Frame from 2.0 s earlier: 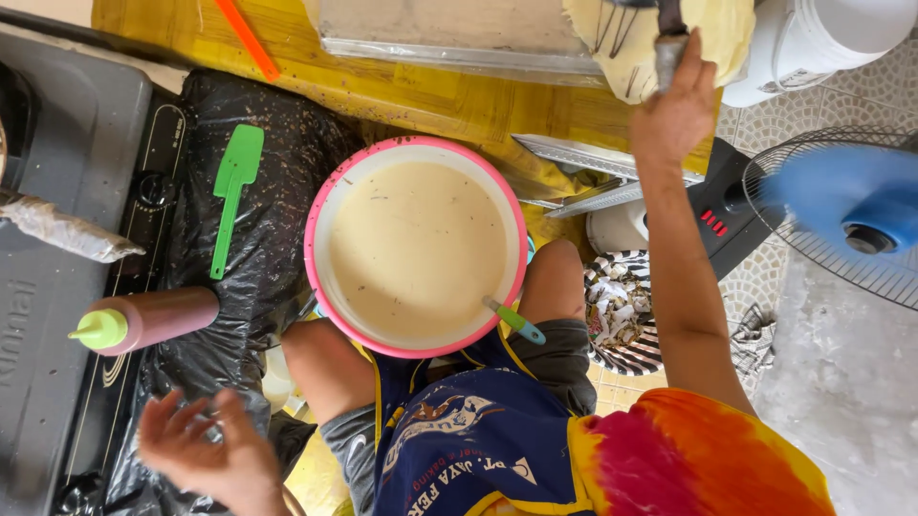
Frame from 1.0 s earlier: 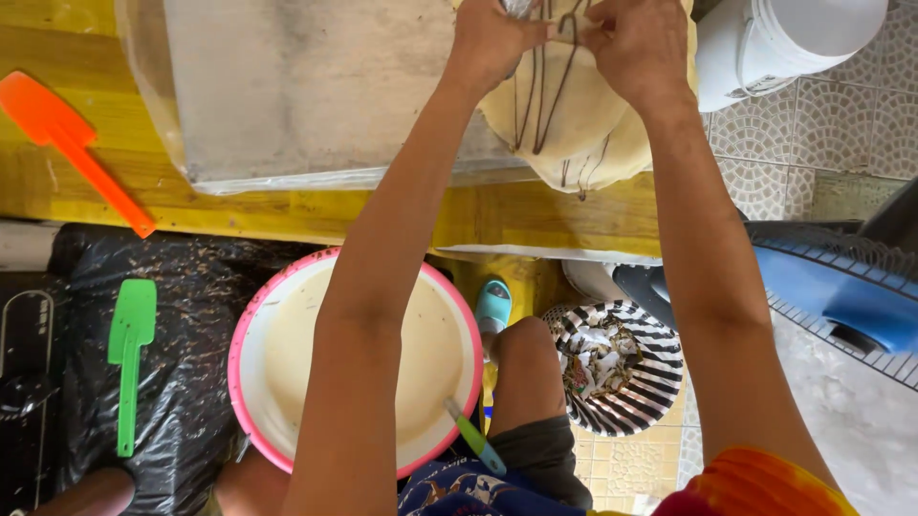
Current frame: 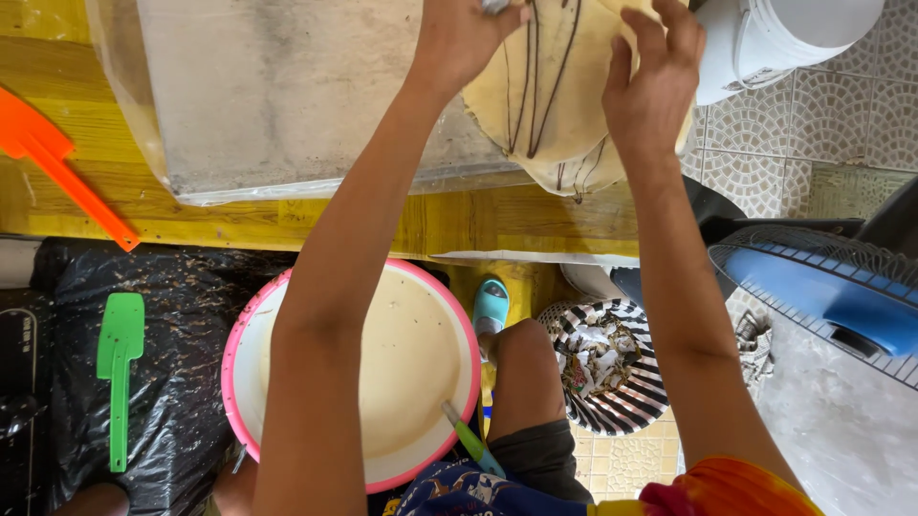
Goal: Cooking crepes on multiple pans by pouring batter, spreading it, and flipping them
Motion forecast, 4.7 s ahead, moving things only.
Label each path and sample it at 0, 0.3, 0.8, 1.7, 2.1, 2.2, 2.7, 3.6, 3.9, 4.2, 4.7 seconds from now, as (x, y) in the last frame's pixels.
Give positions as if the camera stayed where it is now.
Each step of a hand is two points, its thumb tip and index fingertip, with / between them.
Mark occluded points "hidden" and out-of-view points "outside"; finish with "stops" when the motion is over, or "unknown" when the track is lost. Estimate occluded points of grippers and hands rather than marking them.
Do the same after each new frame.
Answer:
black crepe pan with wrapped handle: (495, 4) (257, 97) outside (341, 469) (331, 475) (302, 485) outside (254, 448) (276, 412) (260, 451) (189, 466)
sauce squeeze bottle with green cap: (89, 503) (89, 503) (89, 503) (393, 430) (460, 494) (449, 513) outside outside stops
white ladle with green handle: (468, 437) (468, 437) (468, 437) (468, 437) (468, 437) (468, 437) (457, 421) (435, 388) (446, 411) (361, 489) outside
left hand: (527, 19)/outside (366, 245)/(333, 238) outside outside outside outside outside outside (279, 515)/outside outside outside
right hand: (622, 37)/(624, 16) (607, 137)/(626, 102) outside/(54, 491) (391, 495)/(388, 434) outside/(447, 472) outside/(434, 481) outside (483, 385)/(483, 386) (539, 426)/(526, 391) (480, 503)/(451, 462) (382, 515)/outside

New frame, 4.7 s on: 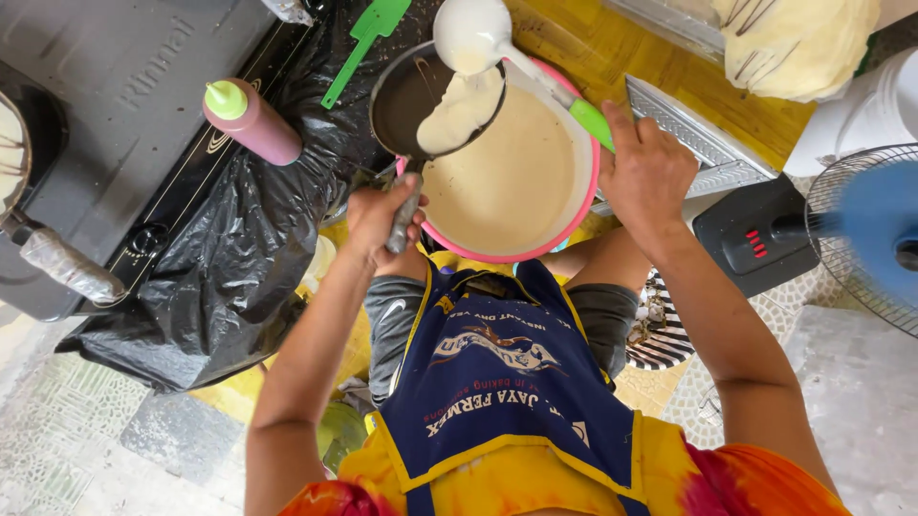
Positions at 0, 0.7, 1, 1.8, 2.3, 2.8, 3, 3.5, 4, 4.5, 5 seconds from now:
black crepe pan with wrapped handle: (436, 100) (504, 129) (516, 142) (538, 126) (532, 128) (491, 100) (494, 93) (509, 129) (458, 114) outside outside
black crepe pan with wrapped handle: (287, 9) (287, 9) (287, 9) (287, 9) (287, 9) (287, 9) (287, 9) (287, 9) (287, 9) outside outside
white ladle with green handle: (542, 79) (542, 125) (556, 135) (572, 109) (586, 102) (590, 142) (602, 156) (556, 230) (555, 239) (572, 244) (572, 244)
left hand: (416, 179)/(427, 202) (470, 179)/(468, 205) (478, 219)/(463, 231) (488, 233)/(484, 245) (477, 233)/(472, 244) (459, 216)/(447, 226) (433, 211)/(404, 207) (429, 214)/(409, 203) (453, 221)/(447, 227) (391, 107)/(393, 119) outside
right hand: (617, 140)/(607, 107) (602, 188)/(602, 150) (610, 196)/(612, 165) (626, 188)/(635, 151) (632, 187)/(647, 149) (641, 217)/(653, 190) (641, 222)/(653, 196) (581, 251)/(580, 239) (539, 237)/(544, 213) outside (594, 46)/(551, 41)

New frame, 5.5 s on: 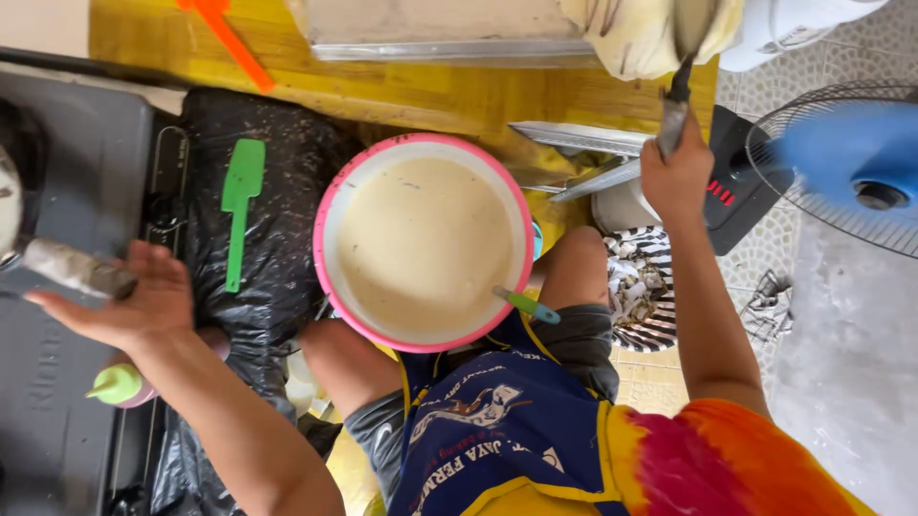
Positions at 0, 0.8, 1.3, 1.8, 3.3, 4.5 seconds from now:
black crepe pan with wrapped handle: (693, 26) (539, 13) outside (187, 404) outside (575, 243)
sauce squeeze bottle with green cap: (143, 376) (143, 376) (143, 376) (275, 357) (154, 394) (177, 388)
green spatula: (240, 208) (240, 208) (240, 208) (240, 208) (240, 208) (648, 258)
crepe with chocolate stripes: (691, 23) (660, 9) stops
left hand: (49, 291)/(124, 263) (426, 285)/(408, 252) outside (309, 480)/(321, 499) outside (528, 348)/(516, 365)
right hand: (652, 144)/(681, 118) (534, 152)/(538, 142) (217, 385)/(206, 334) (276, 383)/(260, 303) (192, 427)/(141, 367) (673, 304)/(672, 285)

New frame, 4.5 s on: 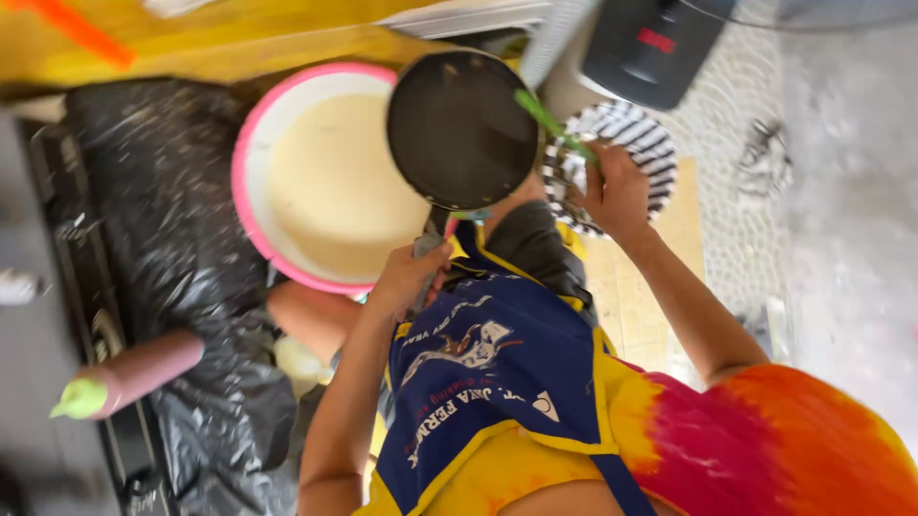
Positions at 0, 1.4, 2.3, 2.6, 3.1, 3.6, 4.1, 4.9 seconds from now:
black crepe pan with wrapped handle: (463, 129) (244, 153) (266, 250) (270, 238) (264, 199) (220, 218) (250, 167) (269, 181)
white ladle with green handle: (468, 215) (468, 215) (423, 193) (421, 147) (346, 181) (247, 175) (301, 201) (385, 133)
green spatula: (554, 126) outside hidden hidden hidden hidden hidden hidden
left hand: (449, 249)/(445, 270) (341, 281)/(348, 320) (332, 324)/(346, 343) (309, 324)/(306, 333) (295, 278)/(318, 296) (276, 298)/(313, 305) (302, 246)/(336, 260) (321, 296)/(332, 311)
right hand: (590, 165)/(583, 145) (368, 4)/outside (448, 184)/(459, 192) (473, 119)/(476, 117) (440, 160)/(408, 135) (368, 154)/(320, 143) (405, 189)/(366, 169) (476, 160)/(461, 129)

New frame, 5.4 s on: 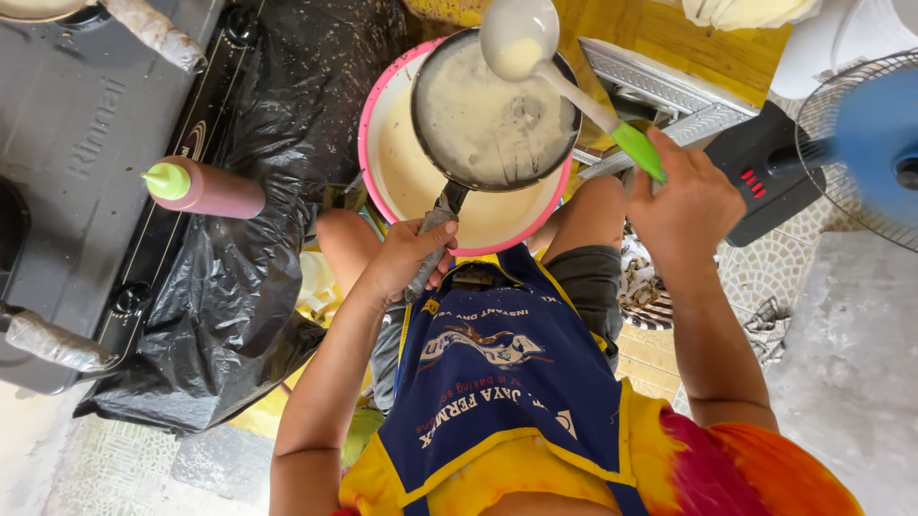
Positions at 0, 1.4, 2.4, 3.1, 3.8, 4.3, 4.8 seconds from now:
black crepe pan with wrapped handle: (495, 110) (469, 136) (327, 63) outside hidden hidden outside
black crepe pan with wrapped handle: (43, 337) (43, 337) outside (277, 52) outside outside (122, 23)
white ladle with green handle: (577, 97) (543, 222) hidden (557, 218) stops
crepe with chocolate stripes: outside outside outside (305, 36) outside outside outside
left hand: (457, 223)/(455, 245) (404, 231)/(404, 235) (278, 219)/(291, 225) (41, 303)/(85, 303) unknown
right hand: (644, 167)/(654, 132) (562, 229)/(561, 215) outside (483, 175)/(420, 152) (725, 87)/(784, 34) (761, 43)/outside (405, 161)/(372, 188)

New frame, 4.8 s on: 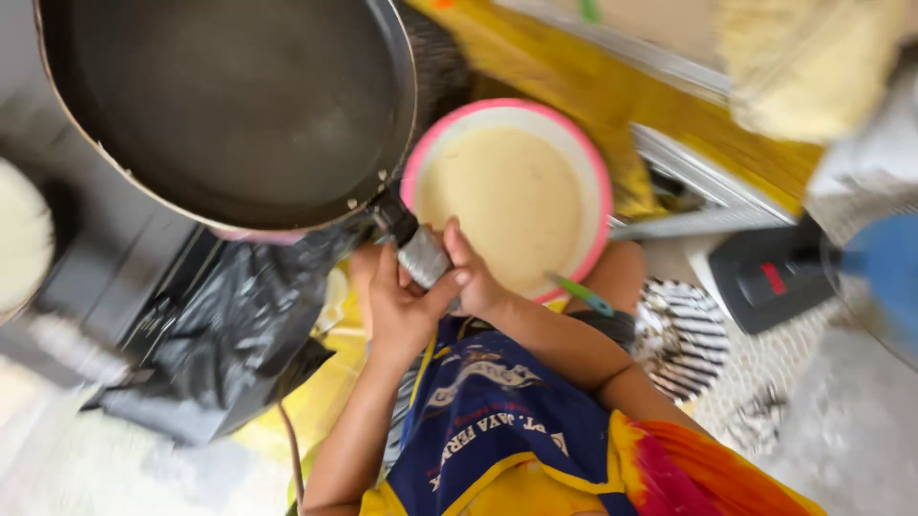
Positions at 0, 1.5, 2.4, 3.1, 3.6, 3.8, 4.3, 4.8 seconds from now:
black crepe pan with wrapped handle: (229, 93) (527, 217) (185, 180) (663, 196) (756, 330) (750, 238) (398, 194) (459, 205)
sauce squeeze bottle with green cap: (255, 234) (629, 259) hidden (289, 166) stops
white ladle with green handle: (577, 291) (577, 291) (577, 291) (577, 291) (577, 291) (577, 291) (577, 291) (573, 269)
green spatula: (590, 10) (590, 10) (590, 10) (720, 248) (690, 389) (663, 304) outside hidden
left hand: (459, 280)/(414, 230) (493, 319)/(479, 331) (321, 346)/(328, 342) (596, 287)/(576, 298) (658, 356)/(638, 367) (608, 326)/(596, 342) (416, 324)/(407, 350) (442, 316)/(426, 334)
right hand: (450, 231)/(414, 249) (593, 291)/(617, 229) (426, 64)/(424, 52) (722, 297)/(728, 280) (695, 393)/(694, 394) (701, 320)/(702, 314) (564, 12)/outside (590, 273)/(594, 285)

